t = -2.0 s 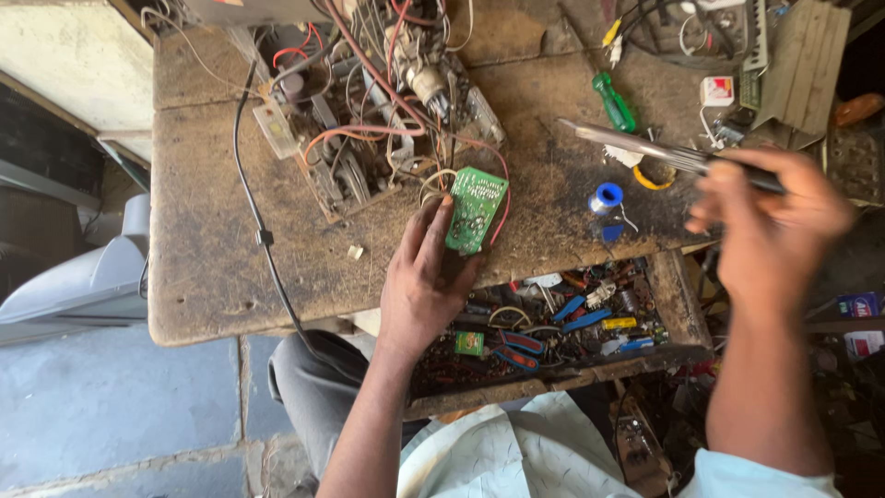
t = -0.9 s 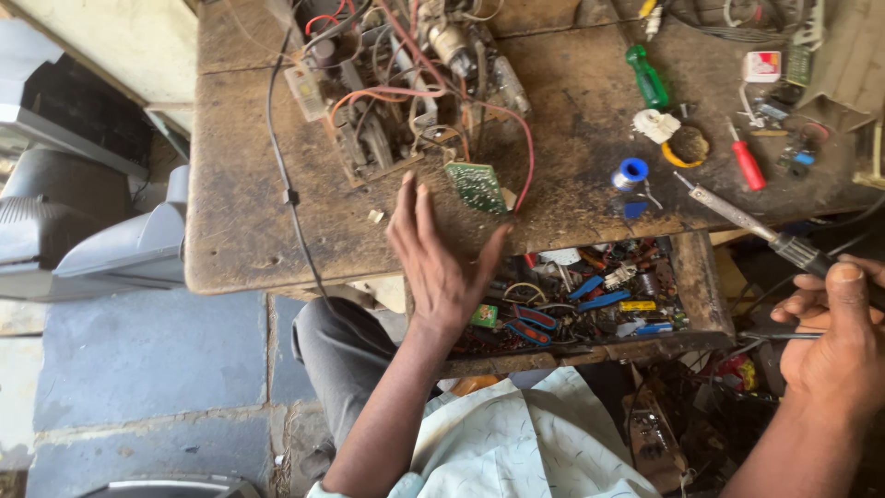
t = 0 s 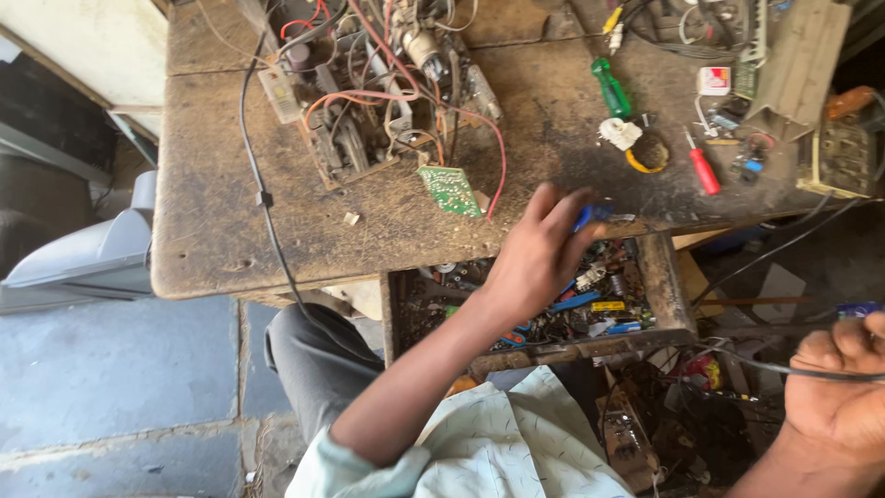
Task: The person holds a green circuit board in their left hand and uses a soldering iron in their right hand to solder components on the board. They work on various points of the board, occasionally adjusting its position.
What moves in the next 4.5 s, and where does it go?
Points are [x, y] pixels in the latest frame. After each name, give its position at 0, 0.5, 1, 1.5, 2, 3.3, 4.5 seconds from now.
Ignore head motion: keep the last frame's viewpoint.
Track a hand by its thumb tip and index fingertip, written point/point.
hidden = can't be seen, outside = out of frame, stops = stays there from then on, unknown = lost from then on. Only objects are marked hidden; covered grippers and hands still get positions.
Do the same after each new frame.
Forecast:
green circuit board: [451, 191] [451, 191] [451, 191] [447, 191] [487, 180] [494, 172] [484, 162]
soldering iron with black handle: [714, 253] [648, 239] [593, 243] [534, 154] [576, 136] [597, 141] [600, 231]
blue solder wire spool: [584, 217] [510, 298] [485, 301] [448, 265] [413, 231] [449, 172] [446, 167]
left hand: [593, 236]/[588, 198] [529, 317]/[516, 272] [497, 312]/[493, 278] [424, 263]/[423, 253] [448, 223]/[434, 230] [464, 184]/[467, 171] [462, 175]/[457, 165]
right hand: [883, 340]/[858, 338] [568, 294]/[608, 281] [528, 280]/[547, 280] [469, 210]/[500, 179] [503, 186]/[545, 171] [517, 185]/[560, 169] [647, 247]/[653, 243]

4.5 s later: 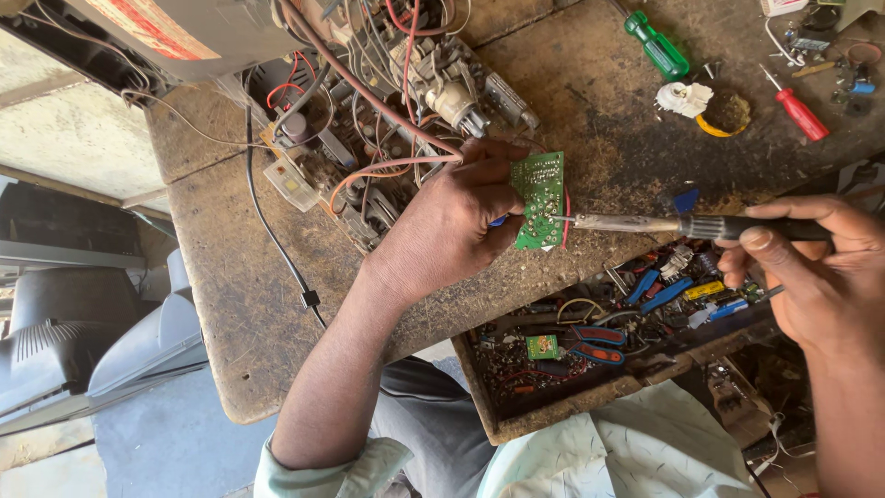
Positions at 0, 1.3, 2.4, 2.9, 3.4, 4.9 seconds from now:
soldering iron with black handle: [687, 225] [668, 247] [660, 260] [659, 262] [660, 259] [673, 237]
right hand: [756, 236]/[762, 229] [720, 269]/[735, 245] [713, 288]/[727, 258] [709, 286]/[725, 258] [708, 291]/[726, 260] [729, 255]/[737, 235]

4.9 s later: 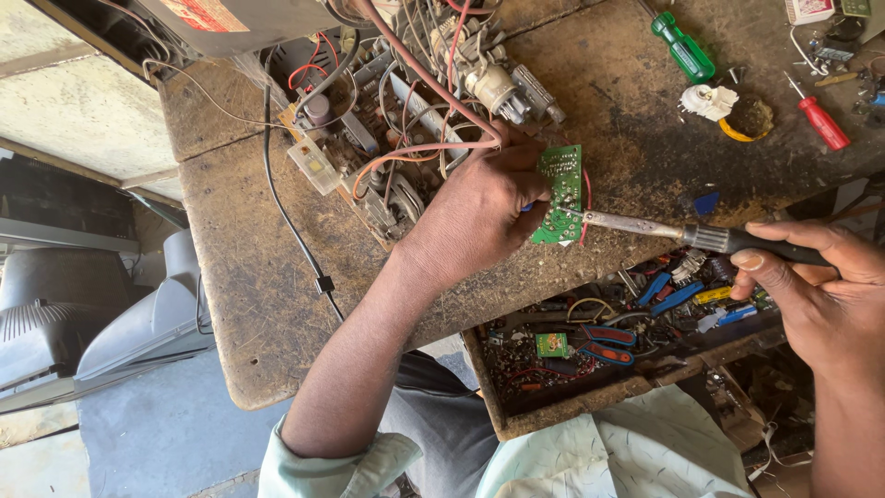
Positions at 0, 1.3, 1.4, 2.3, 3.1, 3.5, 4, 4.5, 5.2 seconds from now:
soldering iron with black handle: [690, 237] [679, 249] [679, 251] [666, 266] stops
right hand: [746, 257]/[756, 236] [735, 273]/[738, 257] [734, 274]/[734, 260] [709, 292]/[719, 275] [708, 293]/[717, 273] [709, 296]/[718, 278] [708, 294]/[717, 272] [708, 296]/[715, 278] [710, 294]/[716, 280]

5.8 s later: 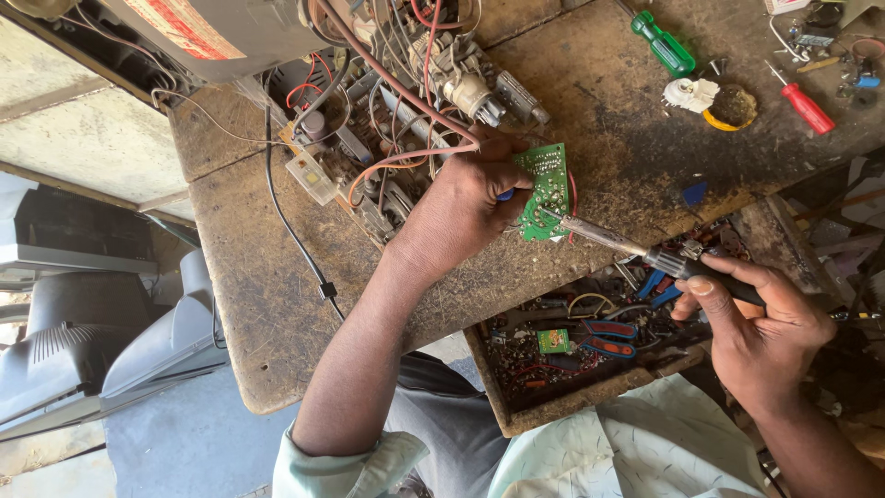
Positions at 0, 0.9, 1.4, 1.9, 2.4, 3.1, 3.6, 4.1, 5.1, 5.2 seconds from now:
soldering iron with black handle: [651, 257] [658, 243] [653, 245] [652, 254] [649, 254] [729, 195] [677, 234] [659, 248] [665, 238] [665, 237]
left hand: [525, 204]/[529, 189] [522, 201]/[523, 192] [519, 203]/[523, 191] [523, 202]/[522, 191] [523, 204]/[522, 190] [522, 201]/[524, 189] [522, 202]/[529, 187] [522, 211]/[525, 192] [522, 221]/[540, 204] [524, 220]/[539, 202]
right hand: [700, 280]/[704, 259] [709, 257]/[715, 240] [709, 258]/[716, 244] [706, 275]/[713, 258] [700, 279]/[709, 257] [739, 260]/[708, 269] [719, 265]/[726, 237] [710, 271]/[711, 255] [710, 256]/[714, 239] [711, 258]/[713, 241]

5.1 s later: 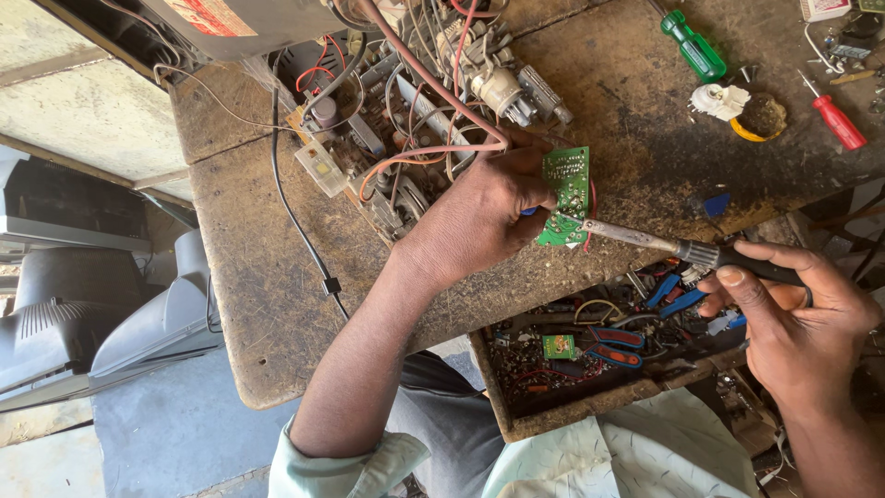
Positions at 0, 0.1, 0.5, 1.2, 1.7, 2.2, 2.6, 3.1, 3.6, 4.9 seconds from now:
soldering iron with black handle: [683, 249] [683, 249] [682, 250] [682, 248] [681, 248] [682, 250] [753, 237] [751, 209] [806, 225] [658, 177]
blue solder wire spool: [528, 210] [528, 210] [531, 211] [534, 211] [530, 207] [530, 206] [527, 204] [529, 201] [534, 209] [523, 189]
left hand: [538, 227]/[558, 211] [540, 226]/[557, 209] [541, 225]/[552, 211] [544, 223]/[555, 209] [549, 211]/[556, 199] [544, 213]/[551, 203] [542, 213]/[548, 203] [546, 214]/[560, 195] [558, 217]/[568, 204] [544, 195]/[558, 172]
right hand: [729, 271]/[735, 254] [730, 274]/[733, 256] [727, 274]/[731, 256] [730, 272]/[734, 256] [731, 275]/[734, 256] [733, 275]/[735, 258] [827, 269]/[821, 259] [790, 270]/[741, 255] [863, 288]/[839, 266] [588, 250]/[636, 216]

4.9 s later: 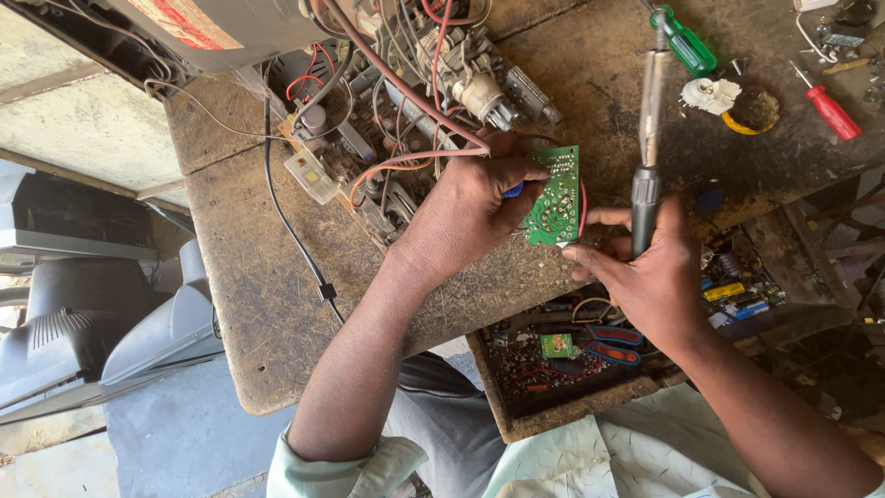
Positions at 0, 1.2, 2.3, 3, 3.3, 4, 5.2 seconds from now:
soldering iron with black handle: [647, 174] [659, 150] [657, 149] [688, 148] [749, 183] [694, 214] [685, 223]
left hand: [535, 196]/[547, 173] [535, 193]/[548, 159] [535, 198]/[540, 175] [532, 209]/[541, 197] [529, 209]/[535, 198] [527, 212]/[534, 207] [533, 221]/[537, 208]
right hand: [580, 248]/[627, 214] [590, 223]/[638, 200] [591, 222]/[637, 199] [658, 201]/[682, 205] [783, 221]/[799, 191] [744, 231]/[744, 211] [734, 240]/[737, 221]

